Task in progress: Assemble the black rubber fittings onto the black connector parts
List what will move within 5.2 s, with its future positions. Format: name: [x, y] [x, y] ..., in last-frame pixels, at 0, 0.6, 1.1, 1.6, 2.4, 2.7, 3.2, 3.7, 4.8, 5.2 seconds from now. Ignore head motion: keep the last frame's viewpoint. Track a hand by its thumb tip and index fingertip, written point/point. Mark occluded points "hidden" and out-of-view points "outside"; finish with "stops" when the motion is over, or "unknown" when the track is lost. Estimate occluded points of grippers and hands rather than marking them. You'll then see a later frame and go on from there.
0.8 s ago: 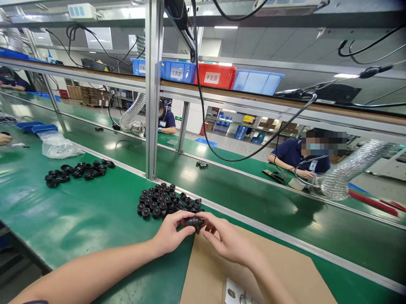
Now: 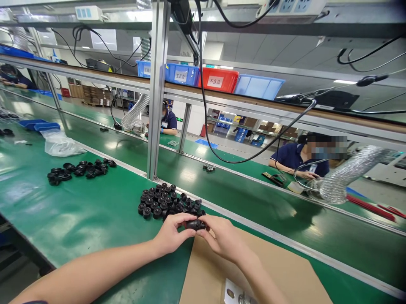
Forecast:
black connector with rubber fitting: [195, 225] [195, 226] [195, 228] [195, 225] [193, 224] [189, 254] [180, 261] stops
black rubber fitting: hidden hidden hidden hidden hidden [198, 227] [198, 225] [202, 233] [211, 228] [214, 230]
left hand: [196, 233]/[198, 221] [196, 234]/[199, 221] [195, 237]/[198, 221] [194, 234]/[197, 218] [192, 234]/[196, 212] [164, 235]/[171, 210] [174, 208]/[175, 204] [155, 218]/[165, 205] [167, 214]/[169, 207] [194, 242]/[195, 231]
right hand: [200, 231]/[198, 229] [202, 227]/[203, 231] [202, 230]/[201, 231] [201, 230]/[197, 227] [199, 225]/[195, 223] [190, 257]/[191, 256] [201, 234]/[197, 222] [206, 238]/[206, 232] [208, 231]/[208, 230] [223, 234]/[209, 223]

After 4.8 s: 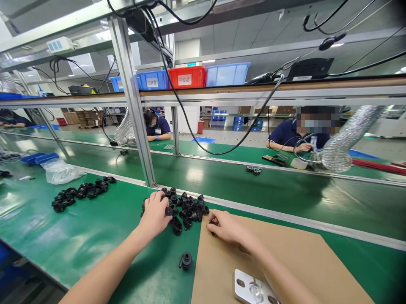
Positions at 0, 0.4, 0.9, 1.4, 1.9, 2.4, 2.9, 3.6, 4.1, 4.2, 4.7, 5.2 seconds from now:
round black connector part: hidden [194, 230] [195, 223] [190, 222] [188, 222] [190, 224] [189, 223] [189, 224] [187, 223] [187, 223] [190, 222] [189, 218]
black rubber fitting: [213, 222] [217, 223] [218, 224] [208, 216] [197, 221] [196, 223] [194, 222] [195, 223] [194, 222] [193, 222] [196, 222] [195, 218]
left hand: [169, 217]/[169, 211] [197, 239]/[197, 229] [198, 232]/[199, 219] [193, 228]/[194, 215] [194, 228]/[194, 216] [194, 228]/[195, 216] [193, 228]/[194, 215] [193, 229]/[195, 217] [191, 228]/[193, 217] [191, 227]/[193, 217] [192, 228]/[194, 215] [188, 220]/[191, 212]
right hand: [211, 226]/[212, 225] [227, 226]/[212, 218] [230, 225]/[214, 223] [210, 223]/[206, 212] [200, 227]/[196, 217] [202, 225]/[193, 218] [202, 227]/[193, 222] [198, 222]/[201, 227] [200, 226]/[192, 222] [198, 225]/[193, 222] [198, 228]/[192, 218] [195, 219]/[196, 216]

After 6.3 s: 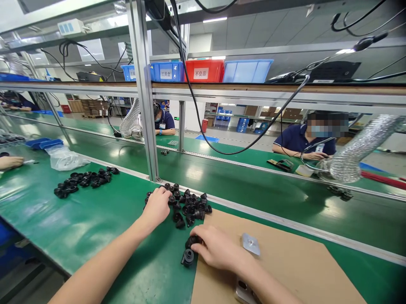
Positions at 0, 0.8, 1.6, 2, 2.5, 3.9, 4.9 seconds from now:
round black connector part: [192, 243] [184, 249] stops
black rubber fitting: [195, 240] [185, 246] stops
round black connector part: hidden hidden [193, 216] [193, 216] [193, 219] [195, 213] [191, 245]
black rubber fitting: [208, 209] [214, 215] [206, 210] [200, 216] [200, 219] [203, 213] [191, 242]
left hand: [167, 196]/[174, 196] [169, 206]/[170, 200] [197, 223]/[196, 207] [197, 223]/[196, 211] [197, 225]/[198, 213] [194, 219]/[194, 202] [188, 228]/[197, 223]
right hand: [196, 247]/[192, 241] [217, 219]/[215, 216] [207, 214]/[206, 205] [202, 221]/[198, 212] [204, 222]/[196, 217] [202, 217]/[201, 213] [202, 231]/[195, 213]

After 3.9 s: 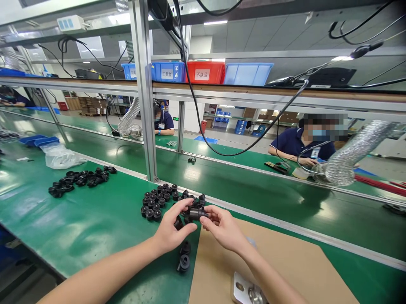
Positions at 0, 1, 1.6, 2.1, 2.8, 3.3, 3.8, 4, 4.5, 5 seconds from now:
round black connector part: [194, 215] [189, 248] stops
black rubber fitting: [202, 215] [189, 245] stops
black rubber fitting: hidden [191, 224] [199, 238] [207, 241] [205, 214] [200, 215] [199, 220] [200, 220] [199, 221] [200, 217]
left hand: [193, 221]/[193, 203] [186, 230]/[195, 224] [163, 204]/[161, 204] [167, 210]/[166, 203] [196, 224]/[196, 211] [196, 224]/[197, 211] [195, 225]/[197, 212] [196, 227]/[199, 214] [196, 226]/[197, 214] [194, 224]/[196, 213]
right hand: [200, 218]/[199, 214] [200, 232]/[193, 214] [206, 237]/[197, 241] [210, 243]/[213, 242] [208, 220]/[205, 209] [201, 222]/[200, 211] [205, 222]/[197, 218] [203, 224]/[197, 218] [205, 223]/[195, 216] [201, 224]/[198, 211]

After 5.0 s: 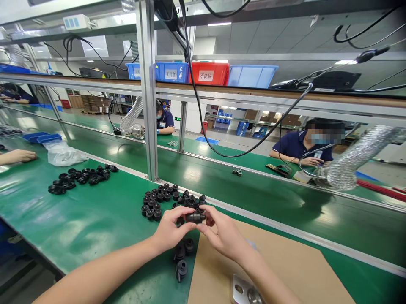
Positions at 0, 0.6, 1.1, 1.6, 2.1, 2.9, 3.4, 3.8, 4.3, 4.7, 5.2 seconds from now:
round black connector part: [192, 218] [193, 220] [191, 222] [193, 220] [193, 216] [191, 242] stops
black rubber fitting: [200, 218] [201, 220] [198, 221] [201, 219] [201, 217] [192, 239] [189, 242] stops
black rubber fitting: hidden hidden hidden hidden hidden hidden [203, 217] [203, 227] [204, 249] [208, 260] [208, 213]
left hand: [195, 225]/[196, 213] [195, 226]/[198, 214] [195, 226]/[199, 218] [195, 226]/[197, 214] [190, 217]/[196, 207] [165, 195]/[169, 190] [168, 202]/[175, 191] [168, 206]/[176, 194] [168, 209]/[172, 197] [163, 210]/[166, 202] [196, 225]/[198, 212]
right hand: [201, 225]/[198, 211] [203, 226]/[195, 216] [201, 222]/[197, 221] [206, 221]/[200, 217] [201, 220]/[199, 213] [193, 245]/[189, 239] [204, 227]/[200, 218] [204, 232]/[202, 225] [206, 253]/[207, 247] [215, 268]/[204, 262] [207, 216]/[204, 208]

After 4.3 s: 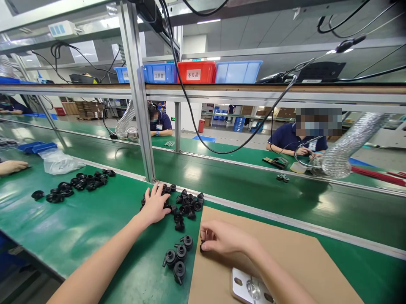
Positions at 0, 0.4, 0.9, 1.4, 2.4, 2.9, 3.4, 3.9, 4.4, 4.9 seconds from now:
round black connector part: hidden hidden [189, 215] [189, 216] [189, 222] [189, 220] [189, 221] [192, 214] [197, 235] [187, 241]
black rubber fitting: [203, 246] [208, 256] [204, 210] [197, 215] [195, 222] [198, 219] [198, 220] [200, 215] [199, 232] [188, 239]
left hand: [167, 210]/[170, 197] [162, 211]/[165, 203] [193, 223]/[195, 210] [193, 223]/[196, 208] [194, 226]/[197, 211] [193, 227]/[195, 210] [192, 224]/[193, 205] [188, 216]/[189, 198] [169, 193]/[174, 187] [163, 203]/[165, 195]
right hand: [205, 250]/[206, 244] [214, 264]/[204, 259] [203, 213]/[201, 205] [198, 219]/[195, 210] [203, 225]/[192, 218] [202, 223]/[196, 220] [201, 226]/[191, 215] [199, 221]/[195, 211] [200, 237]/[200, 236] [197, 232]/[193, 222]

